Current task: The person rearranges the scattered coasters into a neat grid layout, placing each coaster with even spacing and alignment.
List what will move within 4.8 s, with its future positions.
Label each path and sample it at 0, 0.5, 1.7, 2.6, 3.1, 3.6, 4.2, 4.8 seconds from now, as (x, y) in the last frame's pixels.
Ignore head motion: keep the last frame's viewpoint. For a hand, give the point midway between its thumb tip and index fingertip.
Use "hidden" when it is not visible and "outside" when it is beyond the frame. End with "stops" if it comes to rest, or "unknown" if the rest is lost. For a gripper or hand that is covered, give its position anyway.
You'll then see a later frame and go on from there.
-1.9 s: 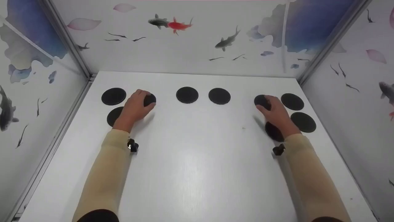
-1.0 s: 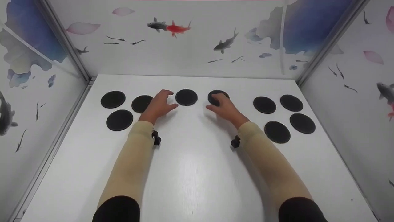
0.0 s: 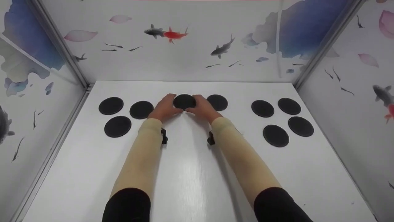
round black coaster: (184, 102) (184, 102) (185, 102) (183, 106) (182, 109) (181, 111) (181, 112) (180, 115)
left hand: (183, 103) (185, 103) (186, 104) (184, 107) (182, 110) (180, 113) (179, 114) (180, 117)
right hand: (193, 104) (191, 105) (192, 105) (191, 109) (190, 112) (188, 114) (188, 115) (187, 118)

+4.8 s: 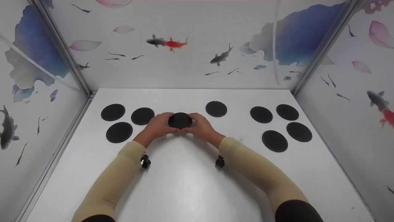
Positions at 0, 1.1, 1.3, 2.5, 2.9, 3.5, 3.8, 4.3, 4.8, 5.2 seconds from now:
left hand: (180, 123) (182, 128) (182, 128) (197, 117) (211, 110) (214, 108) (216, 108) stops
right hand: (187, 124) (187, 129) (187, 129) (210, 116) (224, 112) (227, 109) unknown

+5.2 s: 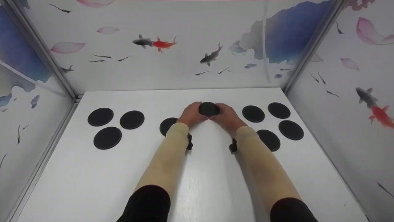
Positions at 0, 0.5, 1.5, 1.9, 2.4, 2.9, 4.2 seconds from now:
round black coaster: (209, 110) (208, 109) (201, 112) (198, 115) (196, 119) (195, 122) (196, 124)
left hand: (208, 112) (208, 111) (200, 114) (198, 117) (196, 121) (195, 124) (196, 127)
right hand: (215, 112) (215, 112) (208, 115) (206, 118) (204, 121) (203, 124) (203, 127)

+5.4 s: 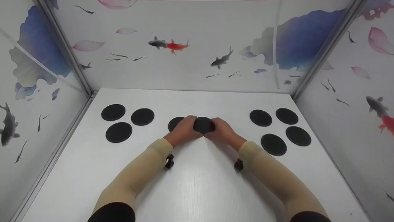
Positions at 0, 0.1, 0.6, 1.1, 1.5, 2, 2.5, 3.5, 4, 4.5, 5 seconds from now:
left hand: (203, 128) (203, 129) (203, 128) (202, 126) (210, 126) (235, 131) (257, 136) (269, 142) (273, 144) (275, 147) (274, 148)
right hand: (209, 130) (209, 130) (209, 130) (213, 128) (221, 126) (241, 128) (266, 135) (278, 145) stops

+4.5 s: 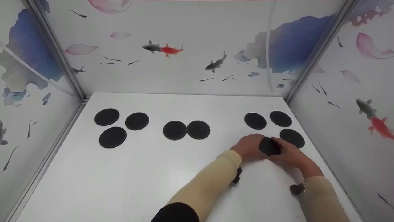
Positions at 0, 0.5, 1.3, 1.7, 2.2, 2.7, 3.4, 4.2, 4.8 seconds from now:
round black coaster: (269, 146) (269, 146) (258, 138) (249, 132) (238, 126) (231, 122) (225, 120) (222, 125) (222, 127)
left hand: (270, 150) (269, 151) (257, 141) (248, 134) (238, 127) (231, 124) (225, 122) (222, 127) (222, 130)
right hand: (272, 148) (272, 148) (262, 140) (253, 133) (243, 127) (235, 123) (230, 122) (227, 125) (226, 128)

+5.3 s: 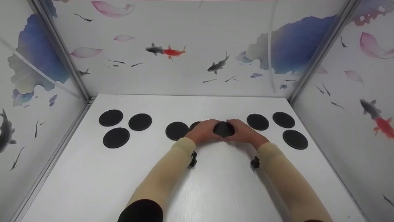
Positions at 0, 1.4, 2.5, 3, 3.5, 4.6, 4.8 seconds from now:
left hand: (225, 134) (224, 135) (224, 127) (229, 127) (242, 123) (255, 123) (257, 123)
right hand: (228, 131) (228, 132) (235, 129) (240, 128) (255, 123) (263, 123) (264, 123)

